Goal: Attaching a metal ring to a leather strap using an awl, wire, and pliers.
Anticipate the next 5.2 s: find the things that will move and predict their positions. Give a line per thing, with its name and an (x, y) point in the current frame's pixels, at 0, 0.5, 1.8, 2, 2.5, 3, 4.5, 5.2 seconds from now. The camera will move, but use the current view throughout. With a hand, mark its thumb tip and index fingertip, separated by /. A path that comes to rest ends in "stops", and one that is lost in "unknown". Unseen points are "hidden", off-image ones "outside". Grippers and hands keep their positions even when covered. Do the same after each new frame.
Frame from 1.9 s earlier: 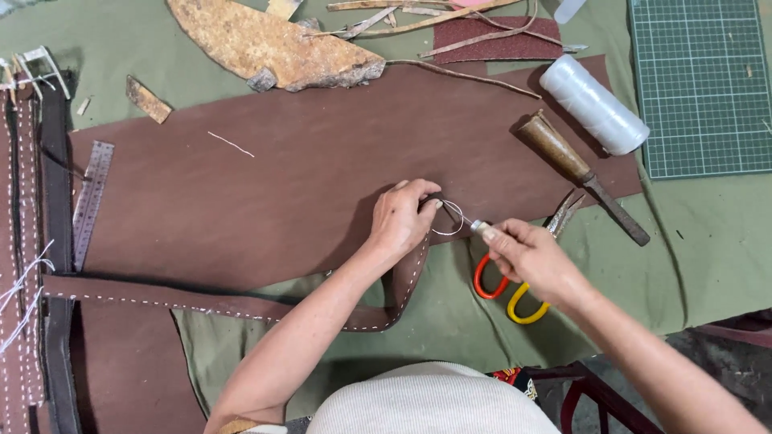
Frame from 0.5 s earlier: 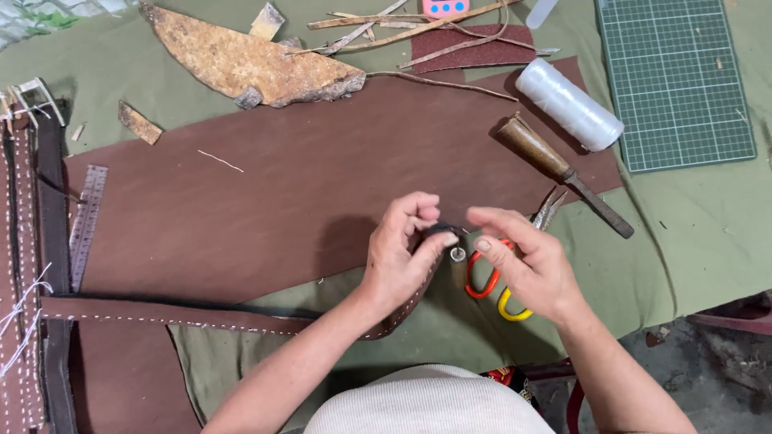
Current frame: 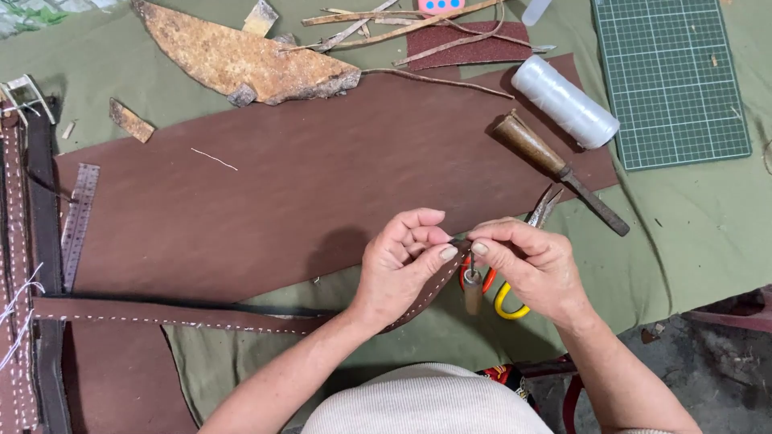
brown stitched leather strap: (314, 324) (313, 323) (307, 321) (301, 323) (305, 322) (369, 323) (367, 322) (359, 326)
wooden-handled awl: (473, 289) (470, 297) (452, 303) (451, 310) (457, 298) (448, 277) (457, 279) (458, 271)
left hand: (453, 251)/(439, 215) (454, 249)/(450, 239) (454, 264)/(451, 253) (453, 256)/(455, 245) (460, 249)/(459, 236) (429, 221)/(434, 222) (419, 210)/(423, 197) (413, 213)/(417, 200)
right hand: (477, 246)/(471, 240) (478, 249)/(476, 245) (476, 253)/(473, 263) (475, 249)/(462, 257) (470, 242)/(463, 242) (450, 259)/(445, 249) (454, 249)/(437, 268) (454, 234)/(434, 255)

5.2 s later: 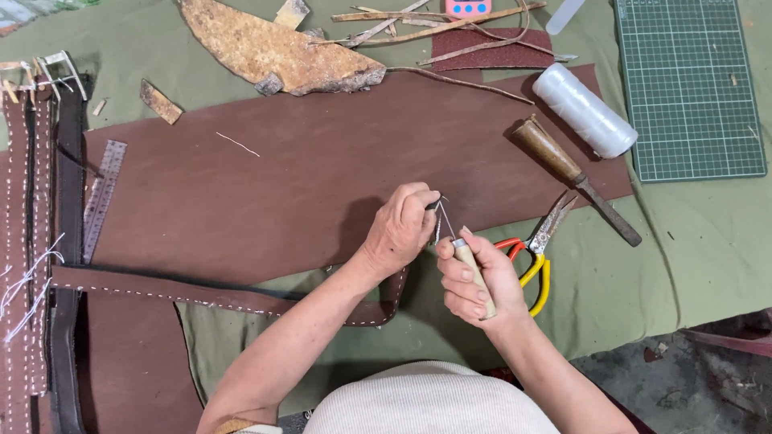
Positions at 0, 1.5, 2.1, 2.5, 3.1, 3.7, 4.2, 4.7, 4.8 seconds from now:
brown stitched leather strap: (368, 313) (343, 278) stops
wooden-handled awl: (469, 265) (407, 178) (411, 176) (401, 158) (406, 181) (403, 181) (412, 187) (411, 181) (413, 181)
white stitching thread: (438, 224) (396, 130) (386, 136) (392, 135) (388, 139) (388, 127) (396, 118) (391, 133) (394, 131)
left hand: (427, 206)/(432, 194) (371, 127)/(370, 118) (371, 128)/(369, 120) (366, 126)/(366, 119) (371, 128)/(368, 120) stops
right hand: (467, 229)/(446, 248) (389, 160)/(398, 167) (399, 147)/(386, 170) (393, 169)/(408, 161) (387, 158)/(391, 167) (388, 151)/(381, 133) (391, 154)/(381, 125) (394, 144)/(385, 144) (392, 147)/(388, 149)

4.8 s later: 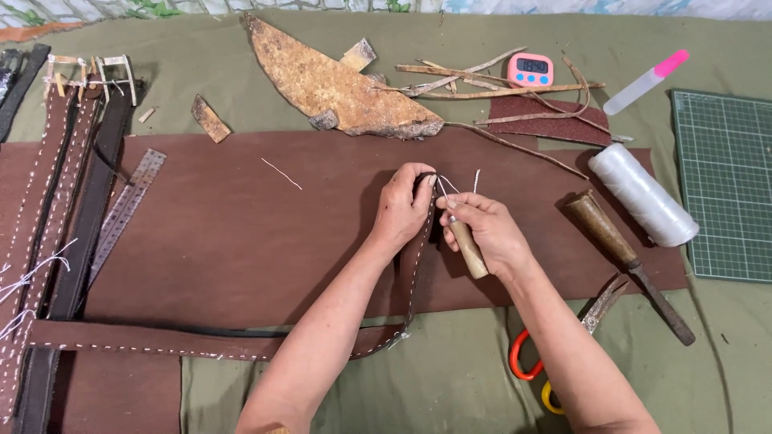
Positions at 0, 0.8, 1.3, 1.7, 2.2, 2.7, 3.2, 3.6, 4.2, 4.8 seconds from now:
brown stitched leather strap: (374, 339) (371, 338) (391, 355) (390, 360) (390, 356) (394, 355) (396, 351) stops
white stitching thread: (451, 187) (451, 186) (491, 225) (490, 216) (486, 216) (493, 222) (499, 218) (502, 222) (501, 222) (501, 207)
left hand: (430, 178)/(430, 171) (421, 176)/(423, 169) (486, 212)/(493, 204) (479, 207)/(485, 203) (475, 205)/(482, 200) (480, 213)/(489, 207) (487, 215)/(493, 209) (489, 215)/(494, 208) (491, 216)/(494, 212) (499, 212)/(503, 208)
right hand: (448, 203)/(442, 204) (466, 202)/(456, 197) (504, 200)/(500, 189) (489, 210)/(485, 204) (483, 213)/(480, 210) (516, 210)/(495, 206) (511, 209)/(502, 217) stops

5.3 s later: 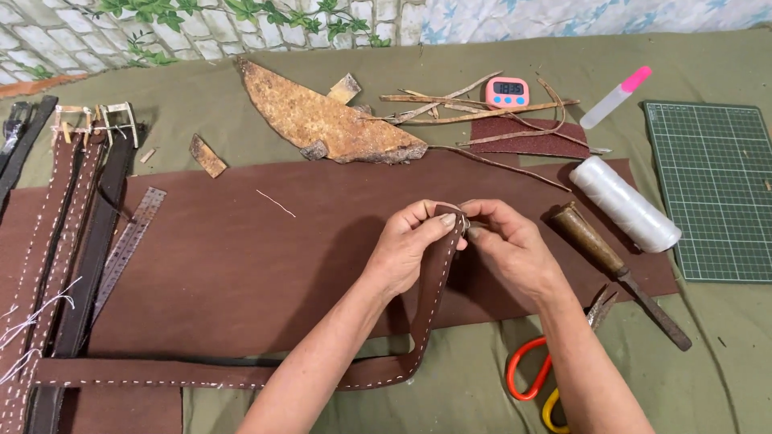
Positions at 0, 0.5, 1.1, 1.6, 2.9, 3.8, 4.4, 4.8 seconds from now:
brown stitched leather strap: (379, 371) (390, 370) (394, 362) (413, 355) (393, 370) stops
white stitching thread: (466, 223) hidden hidden hidden (483, 233) (483, 239) (489, 229) (491, 229)
left hand: (456, 220)/(457, 217) (479, 232)/(480, 227) (476, 229)/(479, 227) (473, 237)/(478, 231) (472, 230)/(475, 230) (472, 229)/(475, 233) (477, 234)/(480, 235) (488, 251)/(483, 224)
right hand: (462, 235)/(453, 212) (491, 214)/(476, 237) (491, 216)/(475, 234) (496, 224)/(481, 243) (490, 239)/(486, 249) (492, 251)/(486, 251) (498, 224)/(492, 225) (486, 200)/(481, 196)

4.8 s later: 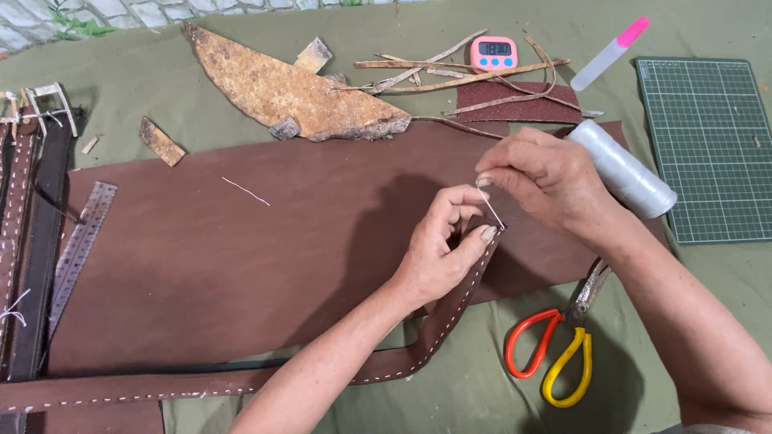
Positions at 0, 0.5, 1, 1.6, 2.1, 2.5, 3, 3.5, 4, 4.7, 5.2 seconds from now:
brown stitched leather strap: (391, 364) (392, 366) (381, 372) (390, 411) (389, 424) (385, 408) (391, 419) (391, 412) (388, 426) (383, 431) (378, 429)
wooden-handled awl: hidden hidden hidden (498, 271) (505, 299) (518, 277) (543, 252) (513, 290) (526, 277) (529, 320) (517, 287)
white stitching thread: (490, 205) (462, 191) (467, 204) (475, 224) (483, 238) (482, 229) (498, 255) (487, 246) (488, 251) (470, 238) (463, 226)
left hand: (486, 229)/(481, 200) (486, 226)/(492, 213) (454, 200)/(458, 190) (465, 224)/(467, 218) (473, 237)/(477, 226) (468, 240)/(474, 238) (485, 251)/(495, 243) (479, 243)/(487, 234) (479, 251)/(488, 243) (459, 237)/(470, 226) (445, 225)/(459, 219)
right hand: (482, 172)/(478, 168) (460, 170)/(461, 168) (459, 231)/(456, 187) (505, 279)/(486, 273) (518, 308)/(498, 289) (522, 294)/(516, 262) (535, 246)/(555, 253) (517, 292)/(483, 277) (510, 286)/(516, 270) (527, 299)/(493, 298) (523, 293)/(503, 276)

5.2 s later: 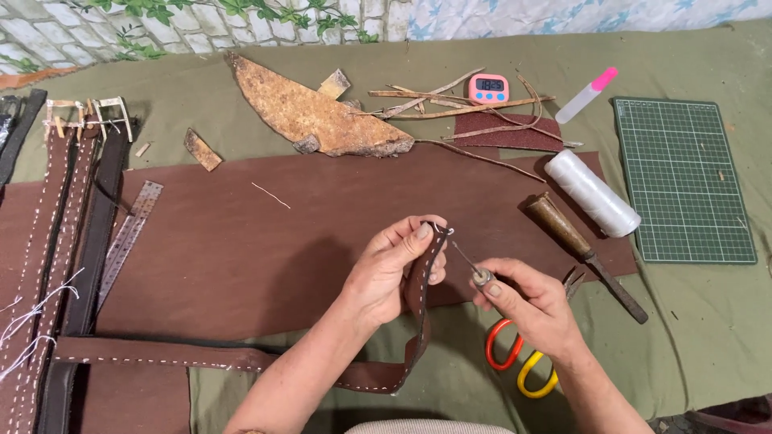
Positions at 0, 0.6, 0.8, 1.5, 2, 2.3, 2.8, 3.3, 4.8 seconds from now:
brown stitched leather strap: (372, 376) (387, 365) (387, 362) (386, 374) (385, 371) (384, 373) (383, 373) (383, 376) (382, 355)
wooden-handled awl: (485, 281) (514, 261) (514, 259) (511, 265) (509, 255) (504, 262) (525, 254) (513, 257) (541, 263)
white stitching thread: (444, 230) (469, 249) (471, 250) (473, 252) (471, 250) (478, 245) (471, 243) (476, 247) (487, 276)
left hand: (430, 229)/(442, 225) (453, 244)/(460, 234) (454, 245)/(461, 236) (454, 244)/(463, 238) (455, 243)/(463, 235) (456, 243)/(464, 236) (450, 239)/(460, 230) (454, 241)/(459, 235) (455, 244)/(455, 239)
right hand: (489, 285)/(476, 272) (476, 261)/(472, 250) (474, 260)/(471, 250) (494, 247)/(489, 242) (474, 253)/(472, 248) (494, 243)/(485, 240) (487, 253)/(485, 239) (480, 247)/(480, 240) (515, 288)/(513, 276)

